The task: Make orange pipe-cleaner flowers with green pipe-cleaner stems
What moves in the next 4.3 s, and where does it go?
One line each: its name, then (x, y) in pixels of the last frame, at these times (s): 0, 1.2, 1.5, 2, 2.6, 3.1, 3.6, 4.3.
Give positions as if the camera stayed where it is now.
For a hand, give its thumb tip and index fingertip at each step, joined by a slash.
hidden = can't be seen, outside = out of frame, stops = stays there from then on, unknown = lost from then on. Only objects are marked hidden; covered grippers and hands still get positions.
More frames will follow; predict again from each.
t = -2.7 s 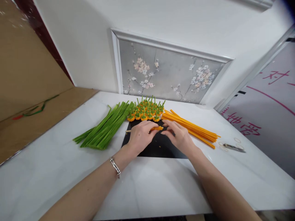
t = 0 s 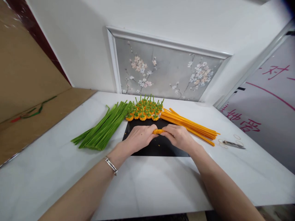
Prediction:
thin wooden stick: (159, 131) (163, 129) stops
right hand: (163, 132)/(162, 134) (166, 130)/(163, 132) (165, 130)/(163, 132) (166, 129)/(163, 131) stops

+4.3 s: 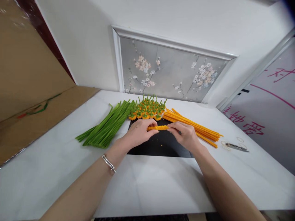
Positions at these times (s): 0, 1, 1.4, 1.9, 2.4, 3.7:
left hand: (157, 130)/(157, 128) (156, 128)/(157, 128) (158, 130)/(160, 130) (159, 129)/(160, 128) (158, 129)/(163, 122) (158, 131)/(161, 132)

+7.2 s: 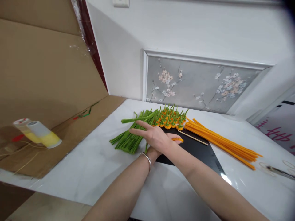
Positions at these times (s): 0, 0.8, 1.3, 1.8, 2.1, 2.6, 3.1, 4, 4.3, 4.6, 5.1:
coiled orange pipe cleaner: (177, 139) (177, 138) (177, 138) (177, 133) (180, 130) (180, 130) (180, 132) (178, 130) (179, 130) (180, 132) (184, 133)
green pipe cleaner: (137, 120) (149, 128) (238, 115) (221, 138) (218, 142) (219, 142) (220, 141) (225, 142) (225, 141) (225, 142) (217, 141)
right hand: (148, 133)/(131, 131) (152, 122)/(140, 116) (227, 114)/(226, 104) (211, 134)/(203, 129) (206, 135)/(201, 134) (206, 135)/(201, 134) (204, 136)/(200, 136) (211, 136)/(204, 135) (210, 136)/(202, 135) (208, 136)/(200, 136) (206, 136)/(201, 136)

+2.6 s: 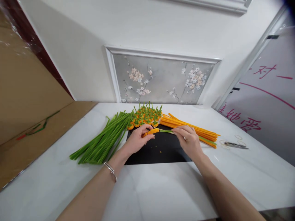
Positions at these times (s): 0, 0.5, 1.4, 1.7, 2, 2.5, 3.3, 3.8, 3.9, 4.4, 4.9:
coiled orange pipe cleaner: (152, 131) (152, 134) (150, 132) (151, 132) (151, 133) (156, 134) (159, 136) (159, 136) (159, 138) (159, 137) (157, 136)
green pipe cleaner: (185, 136) (186, 135) (189, 135) (189, 134) (189, 135) (183, 135) (188, 134) (180, 136) (180, 137) (182, 137) (179, 139)
left hand: (154, 135)/(153, 130) (155, 136)/(156, 134) (155, 134)/(155, 131) (155, 134)/(155, 130) (155, 135)/(156, 133) (158, 138)/(157, 132) (158, 138)/(164, 136) (160, 139)/(164, 135) (160, 141)/(164, 137) (160, 141)/(161, 135) (157, 138)/(159, 135)
right hand: (175, 132)/(171, 132) (173, 133)/(170, 133) (178, 132)/(173, 132) (177, 132)/(171, 133) (176, 133)/(170, 134) (175, 132)/(171, 133) (175, 133)/(170, 134) (174, 135)/(167, 135) (174, 136)/(166, 137) (173, 136)/(167, 133) (173, 138)/(170, 139)

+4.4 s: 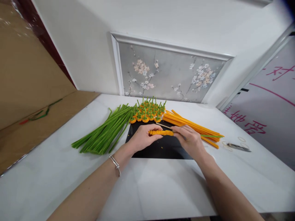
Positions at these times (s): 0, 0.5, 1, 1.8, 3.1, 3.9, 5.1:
green pipe cleaner: (185, 134) (181, 136) (185, 136) (184, 135) (181, 135) (178, 134) (173, 132)
right hand: (176, 132)/(170, 129) (175, 134)/(172, 135) (175, 134)/(173, 136) (177, 132)/(173, 132) stops

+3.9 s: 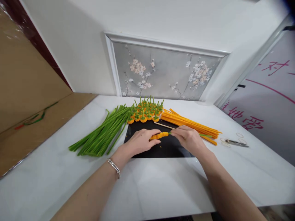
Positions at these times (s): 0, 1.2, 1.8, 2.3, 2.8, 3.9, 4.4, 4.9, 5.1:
coiled orange pipe cleaner: (159, 136) (161, 134) (159, 137) (157, 132) (157, 127) (158, 126) (155, 125) (158, 123) (159, 123)
green pipe cleaner: (176, 133) (172, 132) (172, 130) (167, 130) (167, 127) (168, 126) stops
left hand: (159, 141)/(161, 133) (159, 136)/(166, 131) (154, 123)/(164, 129) (159, 127)/(159, 135) (161, 130)/(163, 125) (159, 127)/(160, 123) (155, 129)/(160, 120) (157, 126)/(158, 119) (162, 130)/(160, 119)
right hand: (173, 133)/(171, 133) (176, 131)/(171, 132) (175, 131)/(171, 130) (177, 131)/(171, 124) (180, 130)/(173, 125) (180, 130)/(173, 124) (178, 135)/(171, 134) (171, 138)/(165, 138) (171, 137)/(164, 137)

